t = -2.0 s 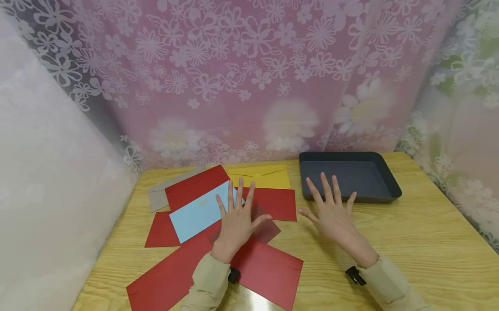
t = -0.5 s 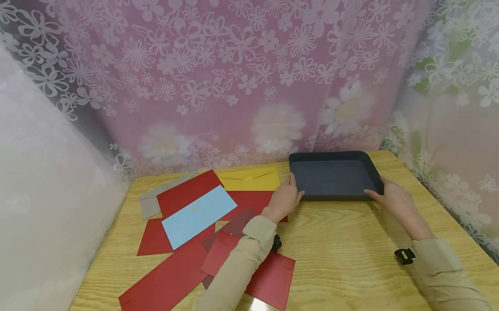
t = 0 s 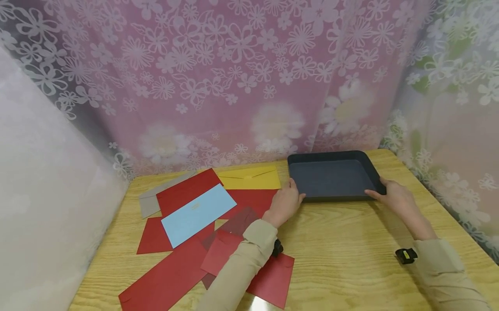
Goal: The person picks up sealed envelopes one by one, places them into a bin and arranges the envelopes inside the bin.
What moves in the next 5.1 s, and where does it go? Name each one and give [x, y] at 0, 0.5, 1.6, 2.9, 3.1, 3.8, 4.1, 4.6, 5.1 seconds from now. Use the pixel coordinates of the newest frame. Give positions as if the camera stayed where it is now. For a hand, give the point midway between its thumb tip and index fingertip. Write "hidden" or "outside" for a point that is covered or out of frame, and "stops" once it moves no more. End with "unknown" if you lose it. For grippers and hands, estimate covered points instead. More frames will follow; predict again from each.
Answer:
dark gray tray: [334, 176] [337, 182] [336, 190] [336, 201] stops
left hand: [304, 186] [304, 194] [302, 206] [300, 219] [300, 219] [301, 219] [301, 219] [266, 206] [233, 228]
right hand: [377, 183] [379, 189] [382, 197] [383, 209] [379, 205] [368, 218] stops

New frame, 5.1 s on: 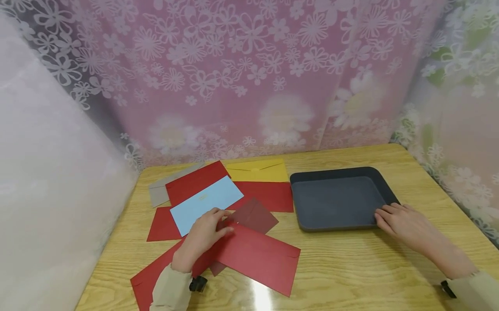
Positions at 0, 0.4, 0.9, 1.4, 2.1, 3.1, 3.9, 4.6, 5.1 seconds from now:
red envelope: [256, 257] [254, 252] [253, 248] [248, 220] [305, 184] [339, 204] [339, 209] stops
left hand: [238, 223] [242, 236] [238, 238] [233, 210] [280, 178] [320, 189] [317, 189] [280, 181] [240, 190]

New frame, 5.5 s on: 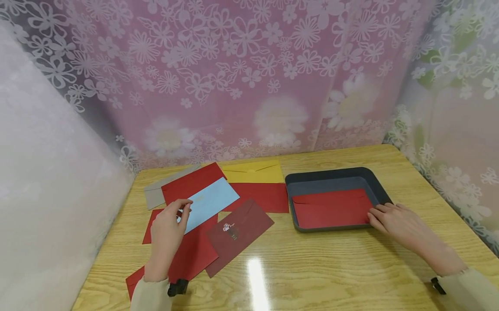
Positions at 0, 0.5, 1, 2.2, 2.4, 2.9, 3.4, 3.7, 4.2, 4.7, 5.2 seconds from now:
red envelope: [176, 263] [176, 263] [173, 266] [175, 254] [178, 250] [192, 234] [228, 217] [250, 209] [278, 197] [316, 180] [334, 196]
left hand: [197, 205] [175, 235] [177, 257] [177, 237] [180, 232] [196, 216] [234, 198] [255, 192] [286, 180] [315, 162] [337, 180]

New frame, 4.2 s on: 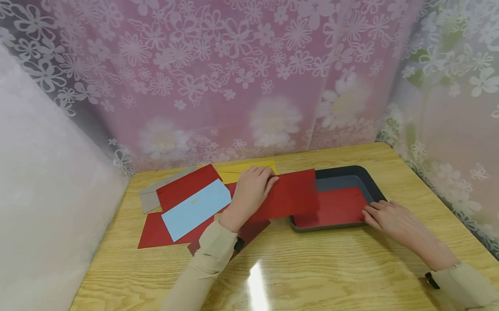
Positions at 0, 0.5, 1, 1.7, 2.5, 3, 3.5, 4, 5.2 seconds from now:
red envelope: [273, 197] [311, 180] [329, 195] [328, 208] stops
maroon envelope with flower emblem: [241, 235] [241, 235] [241, 235] [241, 235] [241, 235] [241, 235] [241, 235] [227, 235] [231, 225]
left hand: [281, 180] [309, 162] [331, 178] [324, 190] [274, 183] [240, 200] [218, 224] [220, 236] [222, 212]

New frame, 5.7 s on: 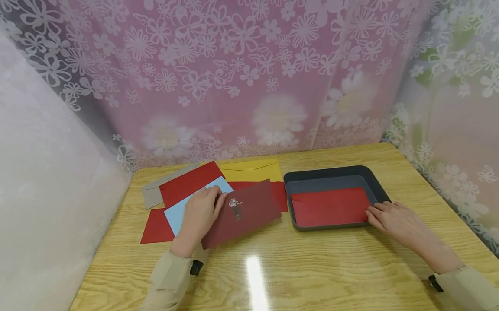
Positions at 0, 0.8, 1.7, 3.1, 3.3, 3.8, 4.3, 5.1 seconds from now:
maroon envelope with flower emblem: [240, 213] [269, 197] [336, 177] [333, 207] stops
light blue envelope: [189, 201] [189, 201] [189, 201] [189, 201] [189, 201] [189, 201] [189, 201] [198, 208]
left hand: [230, 198] [261, 182] [320, 165] [307, 177] [294, 175] [251, 173] [210, 186] [193, 207]

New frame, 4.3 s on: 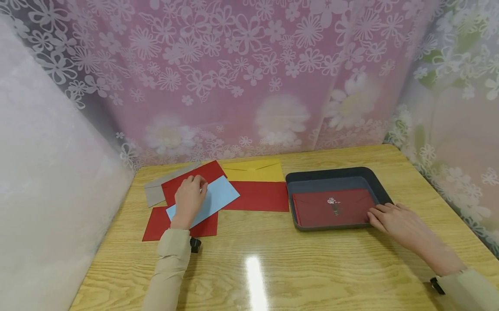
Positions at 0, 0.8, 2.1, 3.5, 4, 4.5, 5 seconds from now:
light blue envelope: [206, 205] [202, 206] [213, 197] [304, 176] [336, 186] [337, 204] [336, 208]
left hand: [212, 185] [195, 205] [206, 186] [290, 161] [320, 172] [327, 188] [321, 193]

